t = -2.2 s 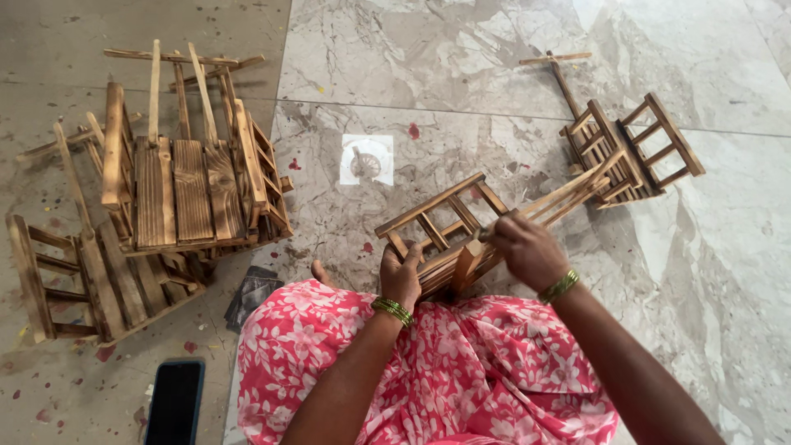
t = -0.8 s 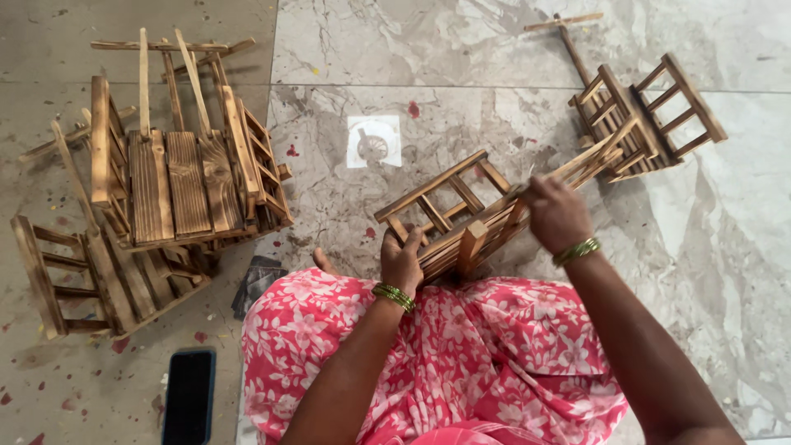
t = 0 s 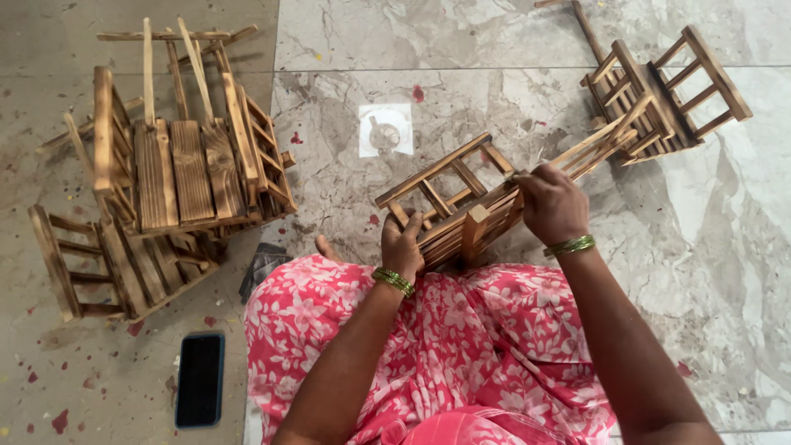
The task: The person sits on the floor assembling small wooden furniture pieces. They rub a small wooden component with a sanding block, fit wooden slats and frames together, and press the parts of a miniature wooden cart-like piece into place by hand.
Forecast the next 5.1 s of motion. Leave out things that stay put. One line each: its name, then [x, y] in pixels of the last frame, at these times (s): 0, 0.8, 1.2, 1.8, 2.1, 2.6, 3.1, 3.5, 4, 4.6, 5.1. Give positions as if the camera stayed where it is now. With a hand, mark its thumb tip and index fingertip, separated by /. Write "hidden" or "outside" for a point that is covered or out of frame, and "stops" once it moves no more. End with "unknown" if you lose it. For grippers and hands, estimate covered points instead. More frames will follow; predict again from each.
miniature wooden cart: [470, 209] [473, 194] [476, 190] [481, 189] [471, 187] [476, 194] [475, 193] [474, 195] [471, 196] stops
small dark sandpaper piece: [517, 178] [429, 223] [453, 211] [444, 210] [517, 205] [500, 215] [532, 203] [495, 227] [502, 213] [509, 196] [503, 203]
left hand: [417, 213]/[415, 211] [409, 225]/[426, 221] [416, 222]/[431, 217] [419, 214]/[431, 213] [412, 213]/[425, 206] [432, 224]/[402, 195] [446, 223]/[462, 179] [436, 233]/[463, 186] [437, 234]/[461, 187] [430, 234]/[455, 187] [430, 233]/[454, 190]
right hand: [524, 189]/[510, 185] [440, 229]/[431, 221] [462, 223]/[450, 210] [448, 225]/[436, 215] [514, 203]/[517, 196] [489, 215]/[497, 211] [537, 193]/[549, 189] [509, 217]/[503, 214] [503, 222]/[494, 219] [509, 203]/[498, 207] [504, 207]/[493, 209]

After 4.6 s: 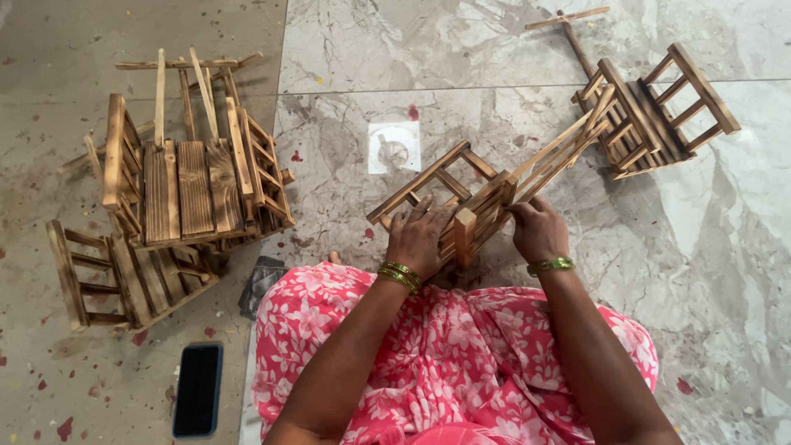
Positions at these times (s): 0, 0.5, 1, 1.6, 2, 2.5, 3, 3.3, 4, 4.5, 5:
right hand: [507, 217]/[497, 222] [503, 221]/[492, 224] [492, 226]/[482, 227] [501, 224]/[493, 223] [503, 225]/[496, 223] [507, 224]/[501, 220] [499, 228]/[492, 229] [504, 226]/[502, 223] [501, 223]/[488, 225] [503, 221]/[497, 223] [506, 227]/[492, 230]

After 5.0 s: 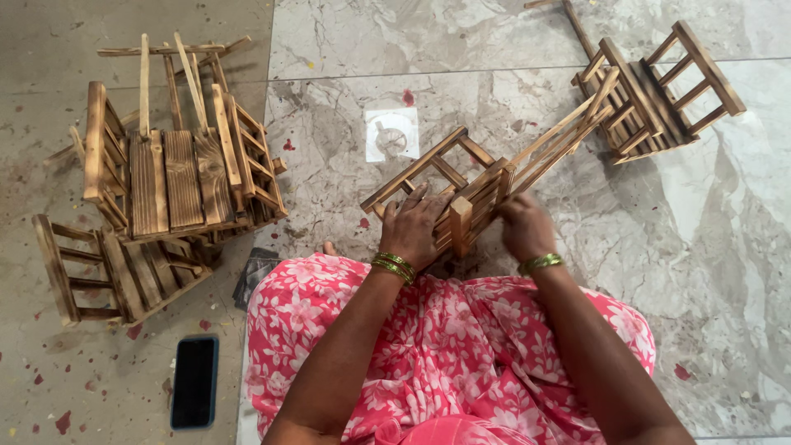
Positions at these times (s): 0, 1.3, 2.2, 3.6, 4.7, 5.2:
miniature wooden cart: [460, 198] [425, 196] [431, 198] stops
small dark sandpaper piece: hidden [532, 190] [528, 179] [514, 184] [545, 162] [498, 193]
left hand: [425, 234]/[450, 192] [377, 222]/[383, 162] [418, 216]/[414, 190] stops
right hand: [504, 215]/[490, 218] [533, 191]/[537, 186] [527, 182]/[521, 177] [513, 190]/[502, 187] [556, 170]/[545, 163] [505, 195]/[492, 190]

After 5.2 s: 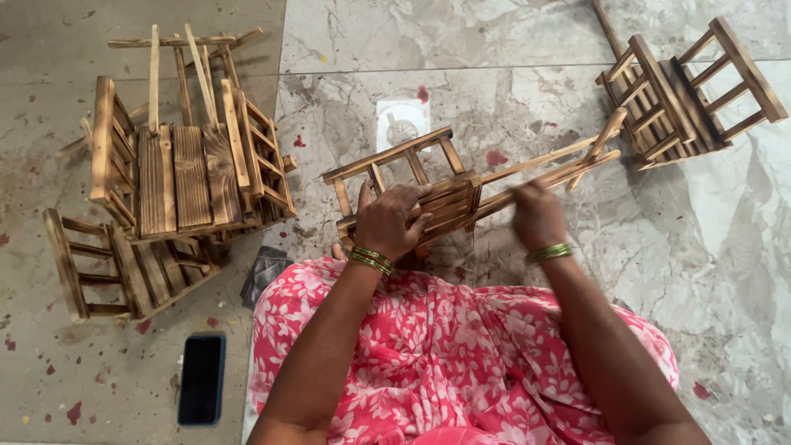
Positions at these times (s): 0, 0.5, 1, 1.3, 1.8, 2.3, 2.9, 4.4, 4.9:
small dark sandpaper piece: [513, 194] [507, 199] [575, 170] [490, 208] [490, 214] [515, 201] [472, 228] [525, 205] [531, 209]
right hand: [520, 196]/[506, 190] [515, 198]/[507, 198] [576, 171]/[574, 162] [501, 207]/[493, 204] [493, 215]/[492, 210] [511, 206]/[516, 204] [473, 234]/[468, 232] [519, 202]/[524, 206] [515, 204]/[521, 206]

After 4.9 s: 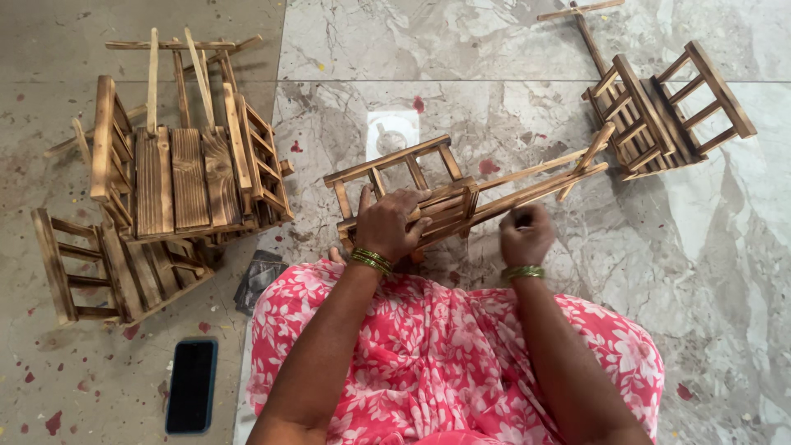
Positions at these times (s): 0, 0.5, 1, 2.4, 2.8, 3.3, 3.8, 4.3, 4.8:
miniature wooden cart: [444, 203] [443, 203] [441, 204] [442, 203] [441, 203] [442, 203] [437, 203] [432, 207] [424, 208]
small dark sandpaper piece: [520, 218] [506, 224] [483, 233] [490, 228] [518, 210] [521, 211] [484, 233] [573, 203] [578, 192]
left hand: [429, 220]/[426, 193] [429, 220]/[425, 192] [428, 220]/[425, 192] [428, 221]/[426, 192] [426, 221]/[423, 194] [428, 220]/[425, 193] [420, 219]/[421, 189] [444, 204]/[436, 168] [461, 204]/[450, 174]
right hand: [505, 212]/[511, 215] [496, 215]/[498, 217] [477, 233]/[481, 228] [477, 222]/[473, 219] [513, 207]/[521, 207] [513, 208]/[517, 209] [474, 229]/[476, 226] [575, 197]/[584, 196] [578, 183]/[581, 186]

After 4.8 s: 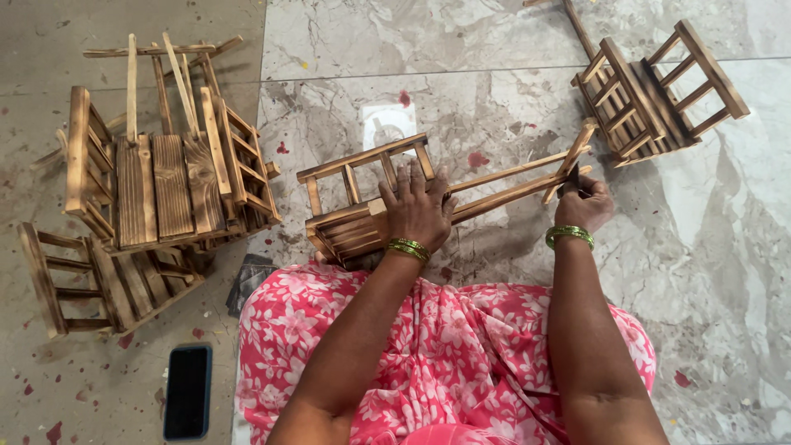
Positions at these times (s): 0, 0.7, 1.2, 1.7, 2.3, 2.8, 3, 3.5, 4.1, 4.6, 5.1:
small dark sandpaper piece: [572, 180] [569, 183] [580, 181] [582, 181] [538, 188] [498, 202] [562, 179] [556, 182] [557, 181] [527, 189] [491, 207]
right hand: [572, 172]/[576, 174] [563, 176]/[565, 176] [578, 174]/[579, 172] [581, 169]/[582, 176] [537, 192]/[532, 181] [502, 202]/[490, 198] [562, 179]/[558, 170] [555, 186]/[551, 171] [558, 184]/[553, 168] [527, 190]/[526, 185] [491, 213]/[488, 205]

